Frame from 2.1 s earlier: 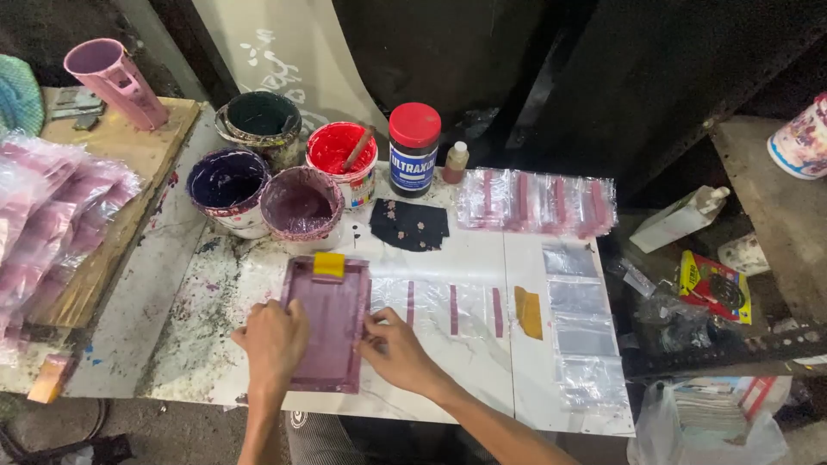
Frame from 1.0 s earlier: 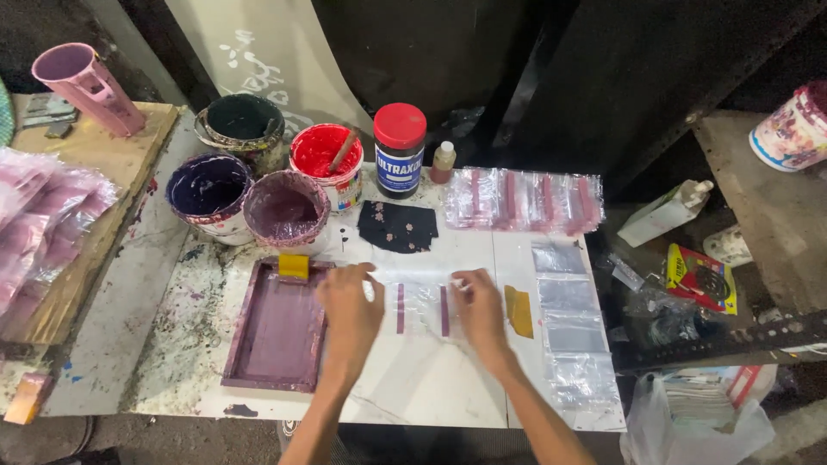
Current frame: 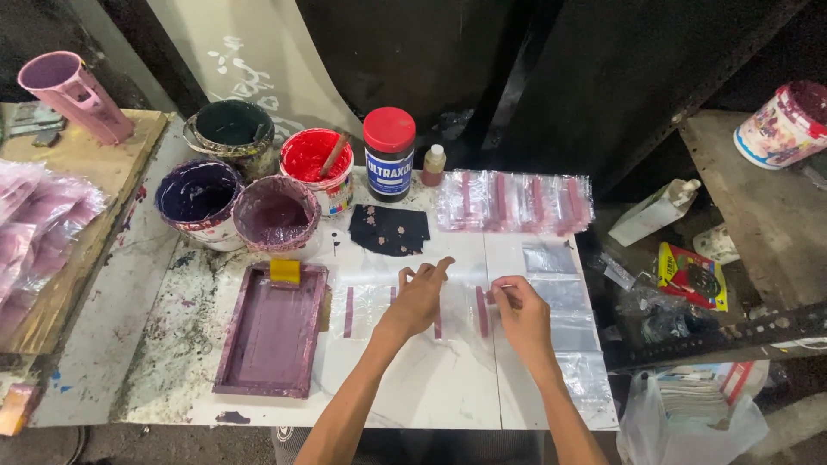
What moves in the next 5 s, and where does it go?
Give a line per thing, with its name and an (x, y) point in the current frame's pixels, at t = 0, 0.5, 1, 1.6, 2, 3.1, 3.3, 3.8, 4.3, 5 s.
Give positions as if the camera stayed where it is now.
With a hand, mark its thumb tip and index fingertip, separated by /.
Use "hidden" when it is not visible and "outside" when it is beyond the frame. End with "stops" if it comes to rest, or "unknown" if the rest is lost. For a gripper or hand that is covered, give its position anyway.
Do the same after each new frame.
clear plastic strip with purple stripes: (416, 313) (417, 311) (436, 308) (437, 308) (476, 263) (513, 199) stops
black wiping cloth: (389, 230) (389, 230) (389, 230) (389, 230) (389, 230) (389, 230) (390, 225) (415, 262) (464, 286) (445, 322)
left hand: (422, 310)/(451, 267) (380, 316)/(402, 269) (361, 295)/(370, 267) (358, 296)/(369, 268) (402, 253)/(401, 236) (439, 174)/(437, 169) (409, 207)/(410, 196) (442, 264)/(434, 248) (486, 316)/(494, 282) (451, 357)/(477, 318)
right hand: (496, 291)/(494, 285) (504, 291)/(506, 281) (522, 286)/(526, 279) (517, 306)/(520, 300) (557, 271)/(561, 267) (609, 189)/(613, 184) (599, 194)/(601, 191) (517, 241)/(510, 253) (521, 252)/(513, 263) (511, 253)/(504, 264)

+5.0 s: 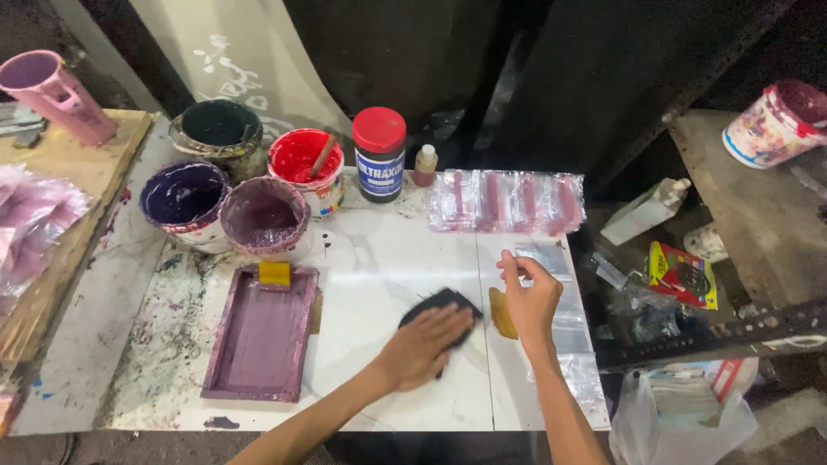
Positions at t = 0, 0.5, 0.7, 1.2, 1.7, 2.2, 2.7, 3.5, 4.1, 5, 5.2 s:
black wiping cloth: (439, 323) (456, 347) (425, 281) (387, 281) (393, 280) (360, 372) (357, 354) (404, 276) (373, 311) (389, 297) (369, 284)
left hand: (445, 359)/(472, 318) (464, 382)/(485, 340) (444, 302)/(447, 265) (411, 296)/(406, 260) (340, 281)/(319, 240) (333, 230)/(335, 210) (337, 250)/(340, 230) (358, 252)/(363, 224) (352, 252)/(356, 220) (335, 256)/(339, 229) (332, 257)/(336, 232)
right hand: (506, 254)/(499, 265) (506, 256)/(499, 272) (507, 252)/(499, 264) (496, 264)/(484, 261) (381, 289)/(381, 261) (348, 389)/(325, 374) (350, 357)/(335, 351) (394, 288)/(387, 267) (350, 322)/(359, 318) (373, 303)/(363, 281) (335, 287)/(335, 287)

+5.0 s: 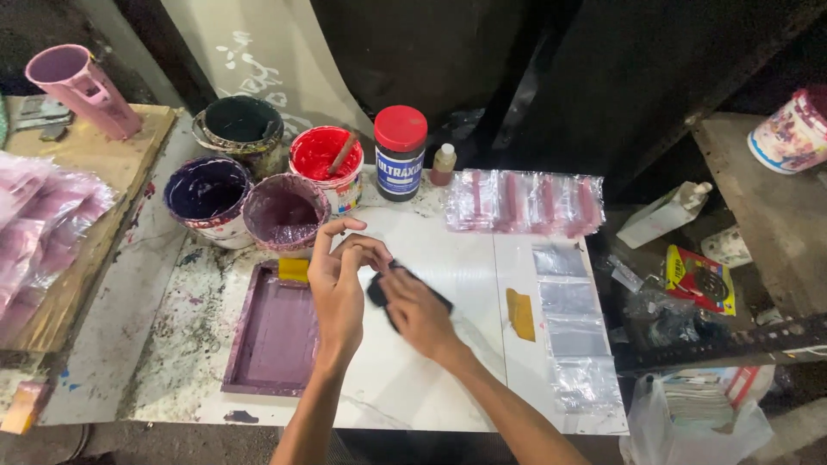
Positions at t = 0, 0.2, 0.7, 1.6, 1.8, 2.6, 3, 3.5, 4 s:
black wiping cloth: (406, 296) (386, 283) (427, 330) (463, 295) (425, 280) (469, 297) (466, 295) (440, 292) (419, 268)
left hand: (359, 254)/(364, 228) (356, 256)/(360, 231) (370, 255)/(376, 238) (365, 262)/(371, 243) (362, 267)/(366, 244) (431, 329)/(434, 301) (425, 327)/(420, 296) (413, 318)/(417, 298) (418, 299)/(412, 271)
right hand: (389, 302)/(379, 280) (352, 285)/(351, 285) (411, 343)/(394, 317) (447, 301)/(444, 269) (401, 293)/(396, 261) (451, 302)/(455, 271) (449, 306)/(446, 274) (423, 305)/(408, 277) (426, 299)/(427, 271)

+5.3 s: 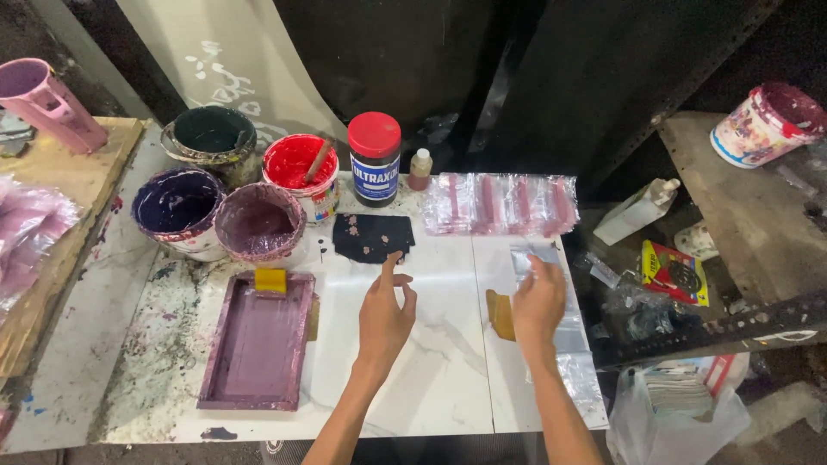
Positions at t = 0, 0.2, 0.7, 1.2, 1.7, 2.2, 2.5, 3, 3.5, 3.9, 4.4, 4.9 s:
plain clear plastic strip: (554, 329) (548, 324) (542, 321) (461, 311) (416, 309) (399, 315) (401, 319) stops
left hand: (404, 292)/(398, 254) (409, 296)/(403, 259) (424, 300)/(419, 262) (445, 279)/(431, 270) (402, 299)/(380, 268) (332, 301)/(312, 273) (323, 311)/(301, 286) (328, 324)/(314, 308) (318, 329)/(329, 329) (320, 329)/(330, 337) (319, 331)/(326, 329) (309, 337)/(320, 331)
right hand: (529, 279)/(524, 264) (536, 289)/(536, 273) (535, 283)/(534, 270) (483, 285)/(476, 278) (416, 322)/(440, 266) (454, 335)/(453, 283) (467, 313)/(470, 279) (477, 309)/(482, 295) (481, 314)/(474, 305) stops

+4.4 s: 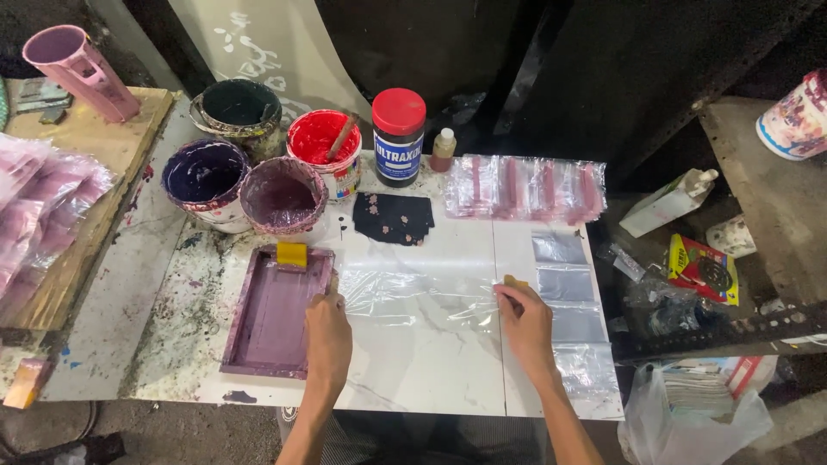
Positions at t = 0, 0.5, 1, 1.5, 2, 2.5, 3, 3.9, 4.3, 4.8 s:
left hand: (337, 305)/(344, 304) (327, 310)/(338, 306) (328, 314)/(330, 287) (328, 313)/(326, 272) (326, 317)/(326, 277) (325, 320)/(325, 278) (328, 323)/(324, 283) (370, 308)/(382, 286) (390, 314)/(394, 294) (409, 315)/(409, 289)

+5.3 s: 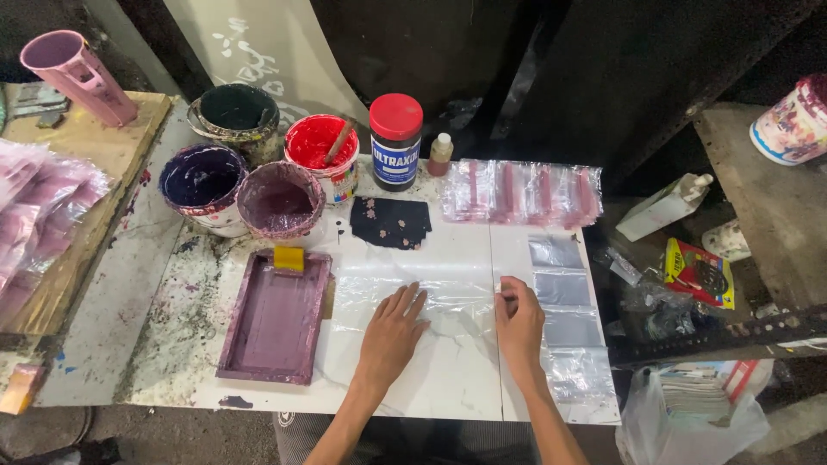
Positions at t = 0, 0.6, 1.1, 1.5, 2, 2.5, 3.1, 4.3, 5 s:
left hand: (426, 321)/(424, 292) (478, 350)/(487, 315) (501, 325)/(487, 288) (495, 321)/(478, 284) (502, 385)/(510, 355) (445, 343)/(454, 349) (381, 270)/(395, 277) (316, 258)/(350, 258) (329, 270)/(349, 264)
right hand: (500, 297)/(500, 282) (504, 290)/(491, 272) (528, 289)/(515, 273) (530, 287)/(515, 272) (521, 289)/(506, 275) (454, 316)/(448, 284) (397, 343)/(401, 298) (356, 332)/(354, 293) (357, 316)/(345, 284)

